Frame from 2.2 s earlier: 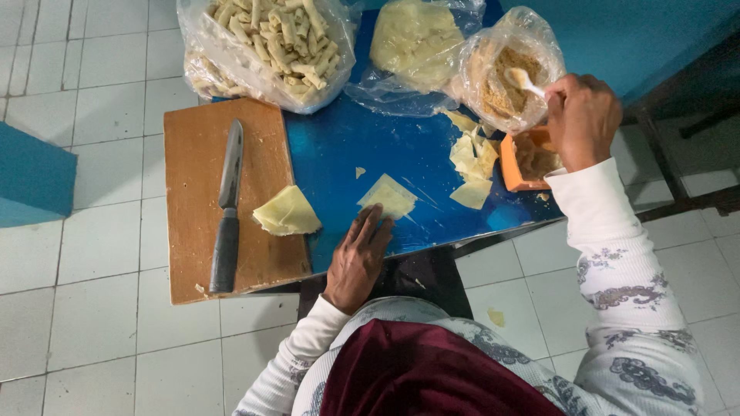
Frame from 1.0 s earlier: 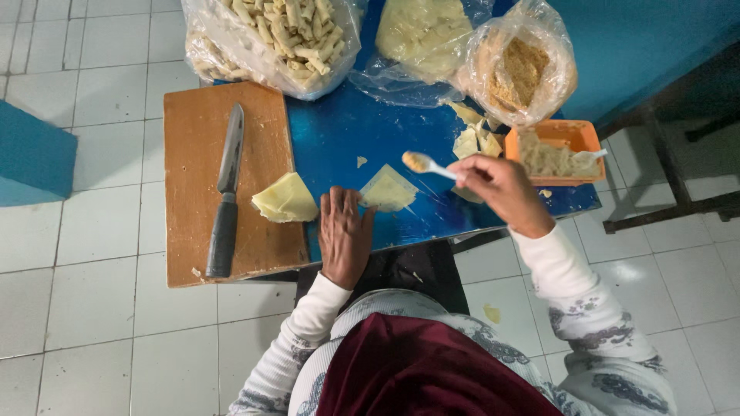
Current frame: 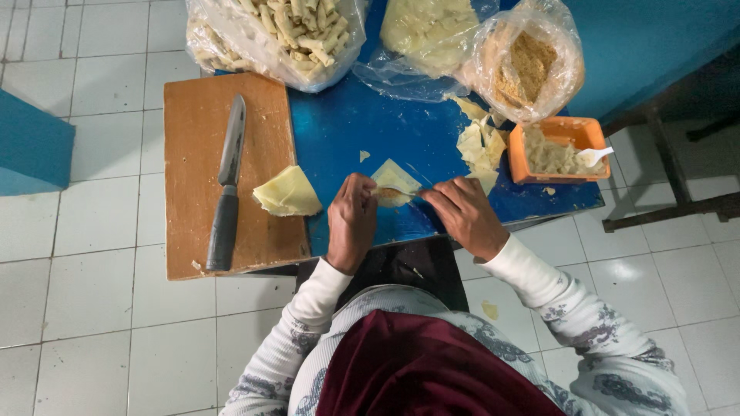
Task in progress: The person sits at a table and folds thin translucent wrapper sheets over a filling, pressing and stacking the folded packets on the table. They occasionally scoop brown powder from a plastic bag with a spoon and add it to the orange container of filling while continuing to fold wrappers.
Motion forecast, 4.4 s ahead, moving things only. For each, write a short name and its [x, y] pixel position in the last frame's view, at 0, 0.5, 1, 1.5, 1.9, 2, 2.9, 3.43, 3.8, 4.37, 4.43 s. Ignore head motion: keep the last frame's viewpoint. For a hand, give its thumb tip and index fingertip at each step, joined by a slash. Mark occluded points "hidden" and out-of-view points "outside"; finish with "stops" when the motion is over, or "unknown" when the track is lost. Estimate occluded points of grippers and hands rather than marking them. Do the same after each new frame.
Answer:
white plastic powder spoon: [404, 193] [529, 89] stops
left hand: [372, 193]/[371, 187] [377, 197]/[375, 187] [385, 211]/[381, 190] [384, 214]/[385, 192] [382, 216]/[386, 192] [383, 215]/[385, 193] [383, 184]/[386, 183] [386, 185]/[383, 184] [377, 183]/[384, 177] [376, 196]/[377, 174] [378, 199]/[379, 178]
right hand: [434, 206]/[422, 192] [549, 114]/[545, 107] [417, 202]/[416, 188] [415, 197]/[417, 186] [414, 197]/[407, 185] [411, 202]/[402, 187] [399, 189]/[395, 181] [395, 191]/[397, 183] [395, 187]/[397, 179] [401, 187]/[390, 165] [402, 183]/[388, 159]

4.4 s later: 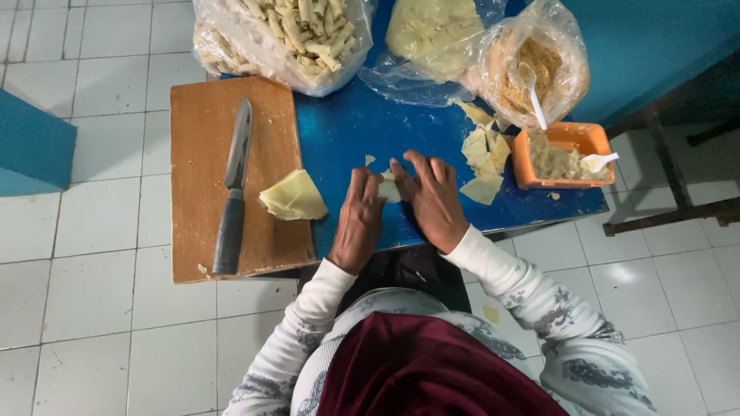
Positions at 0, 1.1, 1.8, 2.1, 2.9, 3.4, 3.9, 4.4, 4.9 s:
white plastic powder spoon: [533, 96] hidden [533, 89] [538, 82] [478, 123] [412, 186] [418, 188] [533, 87] [531, 97]
left hand: [381, 202]/[383, 181] [379, 213]/[388, 190] [371, 214]/[385, 190] [369, 214]/[384, 189] [372, 199]/[368, 184] [367, 194]/[366, 192] [373, 187]/[372, 187] [387, 197]/[381, 180] [387, 203]/[383, 183]
right hand: [406, 187]/[392, 163] outside [546, 104]/[547, 96] [549, 93]/[548, 91] [498, 138]/[492, 129] [436, 192]/[428, 183] [452, 198]/[441, 187] [547, 93]/[540, 88] [426, 192]/[423, 181]

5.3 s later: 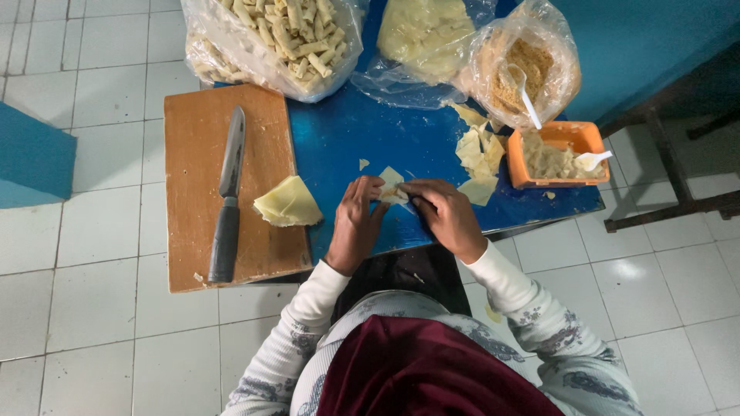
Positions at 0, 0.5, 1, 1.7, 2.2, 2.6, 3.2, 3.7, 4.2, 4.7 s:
thin wrapper for a filled roll: [392, 188] [390, 185] [389, 182] [388, 180] [387, 179] [384, 167] [383, 157] hidden hidden hidden
stack of pale yellow wrappers: [288, 203] [288, 203] [288, 203] [288, 203] [288, 203] [298, 204] [303, 202] [347, 186] [381, 183] [378, 187]
left hand: [388, 206]/[381, 185] [390, 205]/[389, 190] [379, 189]/[387, 182] [383, 185]/[379, 185] [357, 202]/[363, 186] [289, 211]/[279, 170] [293, 204]/[281, 186] [338, 183]/[329, 177] [386, 192]/[374, 171] [388, 190]/[372, 176]
right hand: [416, 201]/[404, 185] [404, 187]/[406, 182] [401, 192]/[395, 182] [396, 186]/[396, 178] [406, 199]/[391, 180] [417, 172]/[382, 149] [380, 155]/[368, 121] [353, 135]/[346, 122] [399, 189]/[400, 183] [402, 183]/[397, 186]

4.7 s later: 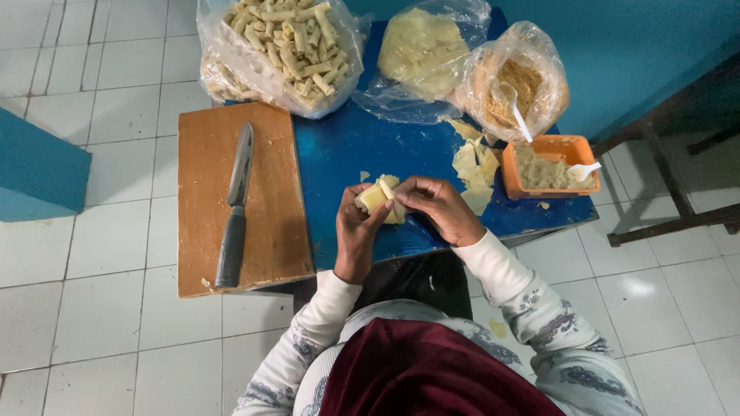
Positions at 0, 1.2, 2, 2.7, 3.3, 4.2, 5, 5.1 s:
stack of pale yellow wrappers: [379, 199] [360, 205] [365, 196] [351, 201] [360, 194] [368, 204] [355, 209] [354, 209]
thin translucent wrapper sheet: hidden hidden hidden hidden hidden [383, 201] [395, 176] [396, 176]
left hand: [389, 202]/[374, 188] [355, 205]/[349, 194] [369, 207]/[361, 193] [336, 207]/[330, 196] [345, 206]/[344, 188] [368, 207]/[362, 195] [354, 212]/[345, 200] [355, 211]/[346, 199]
right hand: [402, 195]/[398, 198] [395, 168]/[391, 160] [380, 207]/[385, 196] [397, 175]/[397, 169] [376, 206]/[377, 189] [396, 196]/[396, 197] [400, 194]/[398, 188] [400, 196]/[397, 190]

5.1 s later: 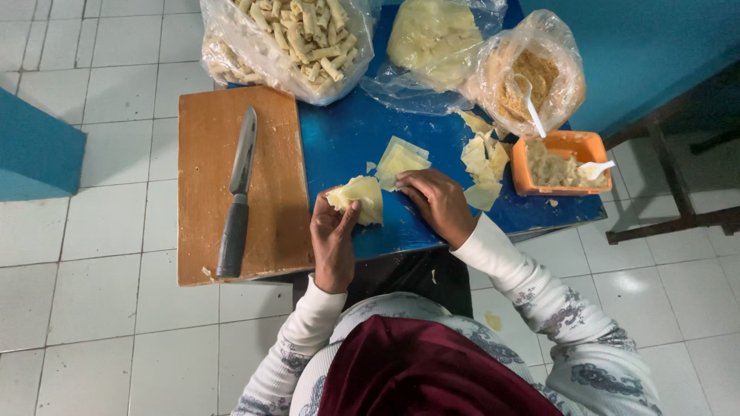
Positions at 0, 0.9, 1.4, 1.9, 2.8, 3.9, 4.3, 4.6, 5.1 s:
stack of pale yellow wrappers: [357, 200] [361, 201] [355, 197] [366, 192] [367, 207] [375, 210] [357, 207] [353, 202] [374, 195]
thin translucent wrapper sheet: hidden [423, 155] [400, 174] [406, 171] hidden hidden hidden hidden hidden
thin translucent wrapper sheet: hidden hidden hidden hidden hidden [390, 208] [408, 163] [402, 187] hidden
left hand: [358, 202]/[350, 190] [351, 202]/[349, 193] [341, 206]/[344, 188] [360, 204]/[362, 186] [364, 209]/[357, 193] [378, 206]/[372, 197] [346, 203]/[350, 194] [330, 203]/[343, 190] [353, 197]/[367, 184]
right hand: [403, 188]/[401, 182] [427, 157]/[425, 153] [412, 194]/[404, 185] [376, 210]/[378, 194] [426, 161]/[425, 160] [395, 206]/[398, 204] [421, 165]/[420, 161] [413, 204]/[409, 198] [383, 216]/[388, 197]

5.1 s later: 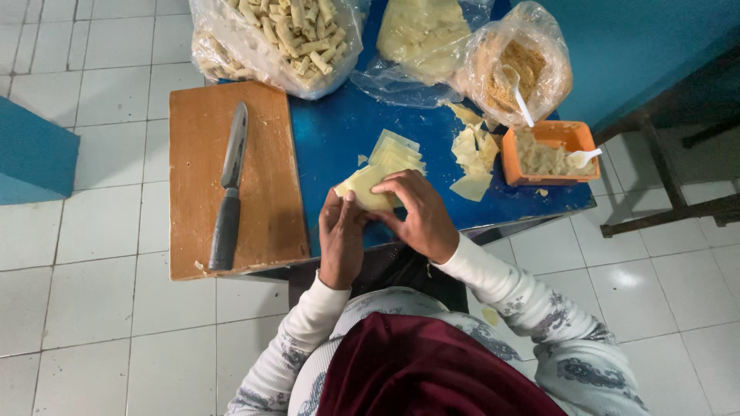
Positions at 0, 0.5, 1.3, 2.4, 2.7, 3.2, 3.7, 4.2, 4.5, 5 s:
stack of pale yellow wrappers: [367, 190] [369, 197] [361, 200] [366, 204] [358, 206] [346, 195] [375, 195] [377, 200] [381, 204] [382, 206]
thin translucent wrapper sheet: hidden [380, 196] [401, 174] [396, 189] [396, 189] hidden hidden hidden hidden hidden
thin translucent wrapper sheet: hidden hidden hidden [379, 200] [406, 166] [396, 197] hidden hidden hidden hidden
left hand: [346, 191]/[360, 179] [373, 198]/[366, 185] [357, 200]/[351, 186] [374, 196]/[361, 194] [351, 196]/[350, 195] [329, 192]/[338, 181] [346, 191]/[364, 170] [353, 191]/[371, 170] [380, 203]/[371, 173] [374, 207]/[366, 170]
right hand: [376, 210]/[380, 190] [387, 197]/[383, 198] [420, 163]/[416, 166] [384, 209]/[392, 200] [410, 174]/[413, 171] [405, 219]/[402, 210] [382, 215]/[385, 199] [383, 210]/[388, 199] [391, 203]/[391, 201] [393, 200]/[390, 203]

